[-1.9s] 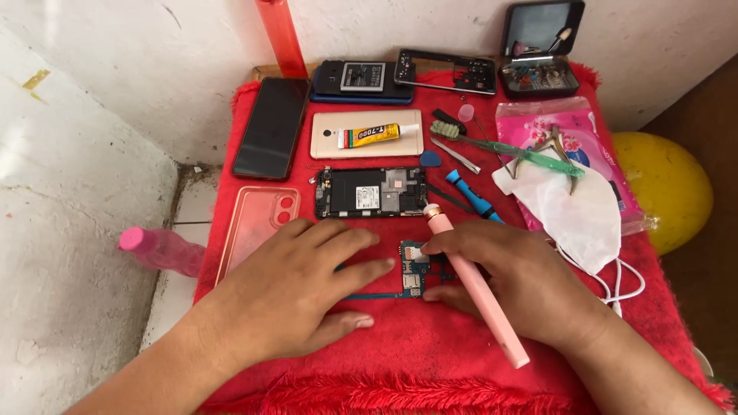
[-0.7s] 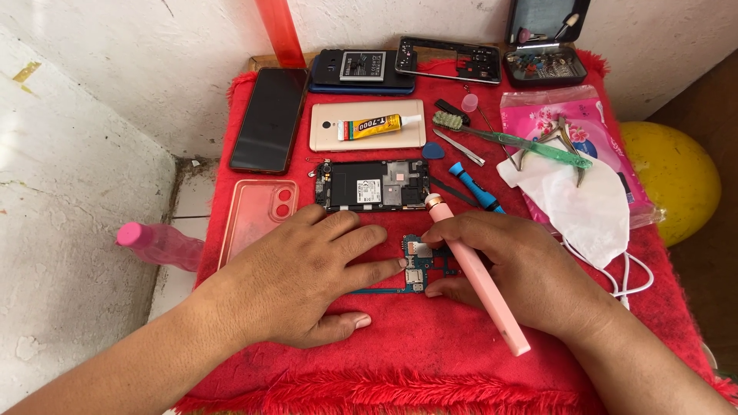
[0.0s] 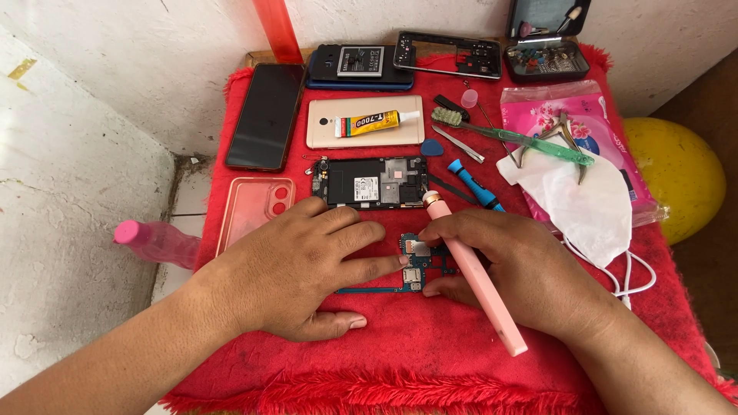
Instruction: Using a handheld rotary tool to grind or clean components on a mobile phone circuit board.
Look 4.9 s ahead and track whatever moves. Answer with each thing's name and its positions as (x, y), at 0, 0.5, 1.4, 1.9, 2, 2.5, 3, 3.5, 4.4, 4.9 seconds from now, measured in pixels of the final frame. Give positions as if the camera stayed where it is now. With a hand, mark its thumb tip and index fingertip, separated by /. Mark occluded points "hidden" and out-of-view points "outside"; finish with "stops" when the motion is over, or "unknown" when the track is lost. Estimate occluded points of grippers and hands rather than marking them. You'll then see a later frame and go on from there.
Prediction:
pink handheld rotary tool: (475, 273) (474, 272) (474, 272) (473, 272) (473, 272) (473, 272) (472, 271) (542, 258) (509, 253) (508, 253)
left hand: (366, 324)/(402, 261) (365, 323)/(393, 266) (363, 322)/(398, 267) (362, 324)/(397, 266) (362, 324)/(397, 266) (385, 318)/(397, 263) (396, 308)/(389, 252) (388, 294)/(395, 227) (394, 296)/(395, 236) (393, 295)/(394, 237)
right hand: (428, 295)/(423, 237) (428, 295)/(423, 238) (427, 294)/(422, 238) (427, 295)/(422, 237) (427, 294)/(422, 237) (427, 294)/(422, 236) (426, 294)/(421, 237) (480, 257)/(444, 233) (435, 265)/(431, 258) (434, 265)/(432, 259)

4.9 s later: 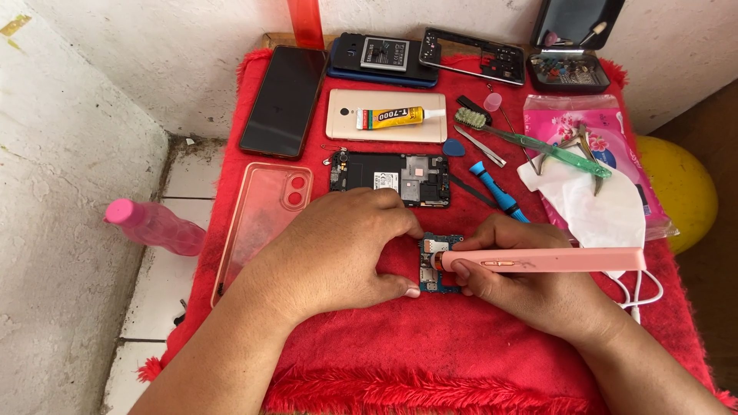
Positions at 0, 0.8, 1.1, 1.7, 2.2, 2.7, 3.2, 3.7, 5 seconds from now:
pink handheld rotary tool: (536, 261) (547, 252) (544, 253) (546, 250) (549, 249) (541, 263) (549, 255) (548, 252) (539, 255)

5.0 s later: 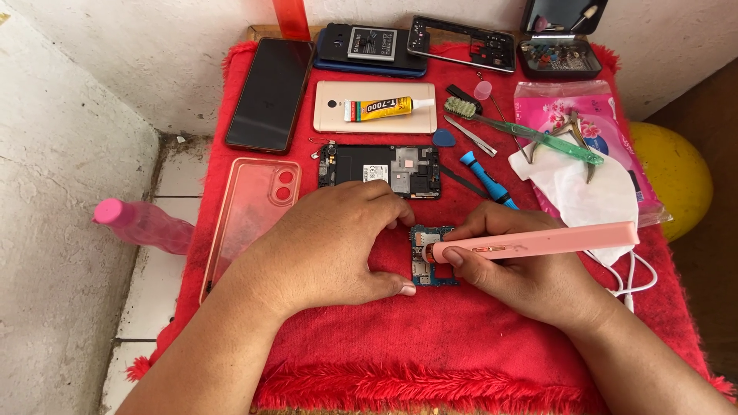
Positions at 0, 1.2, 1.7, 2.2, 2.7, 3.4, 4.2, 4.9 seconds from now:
pink handheld rotary tool: (529, 243) (546, 236) (542, 239) (543, 239) (536, 237) (543, 288) (545, 301) (543, 298)
left hand: (410, 294)/(405, 229) (409, 299)/(408, 227) (409, 300)/(406, 228) (408, 300)/(407, 227) (408, 300)/(407, 227) (419, 298)/(420, 216) (421, 296)/(426, 222) (422, 296)/(425, 225)
right hand: (450, 254)/(442, 252) (465, 244)/(463, 242) (464, 245)/(457, 241) (464, 245)/(457, 244) (456, 250)/(453, 247) (475, 286)/(453, 236) (464, 286)/(456, 269) (463, 284)/(455, 267)

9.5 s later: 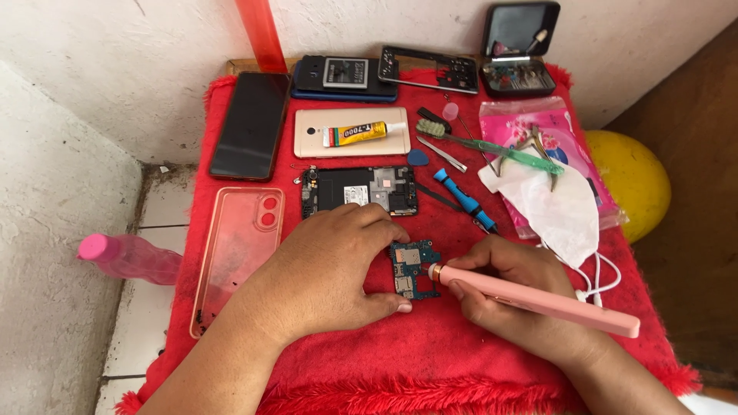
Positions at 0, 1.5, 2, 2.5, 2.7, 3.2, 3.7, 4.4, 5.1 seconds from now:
pink handheld rotary tool: (532, 299) (500, 344) stops
left hand: (409, 309)/(405, 238) (408, 303)/(389, 241) stops
right hand: (456, 284)/(450, 272) (435, 307)/(439, 285) stops

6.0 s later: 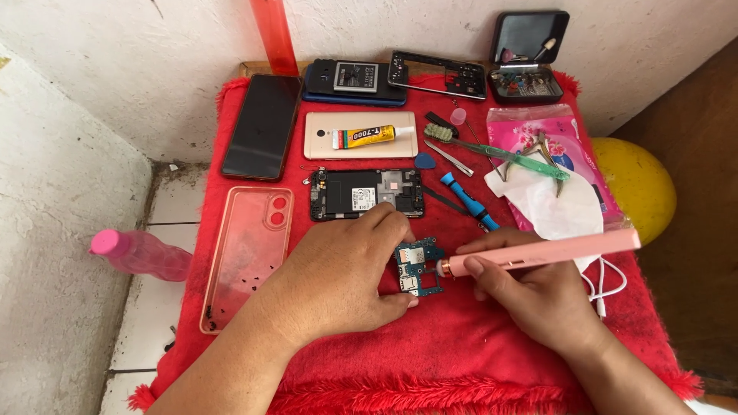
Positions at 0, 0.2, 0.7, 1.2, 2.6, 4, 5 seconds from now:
right hand: (471, 264)/(460, 254) (473, 255)/(456, 251) (469, 258)/(453, 253) (471, 258)/(456, 253) (463, 264)/(451, 253) (477, 248)/(460, 249) (473, 247)/(458, 248)

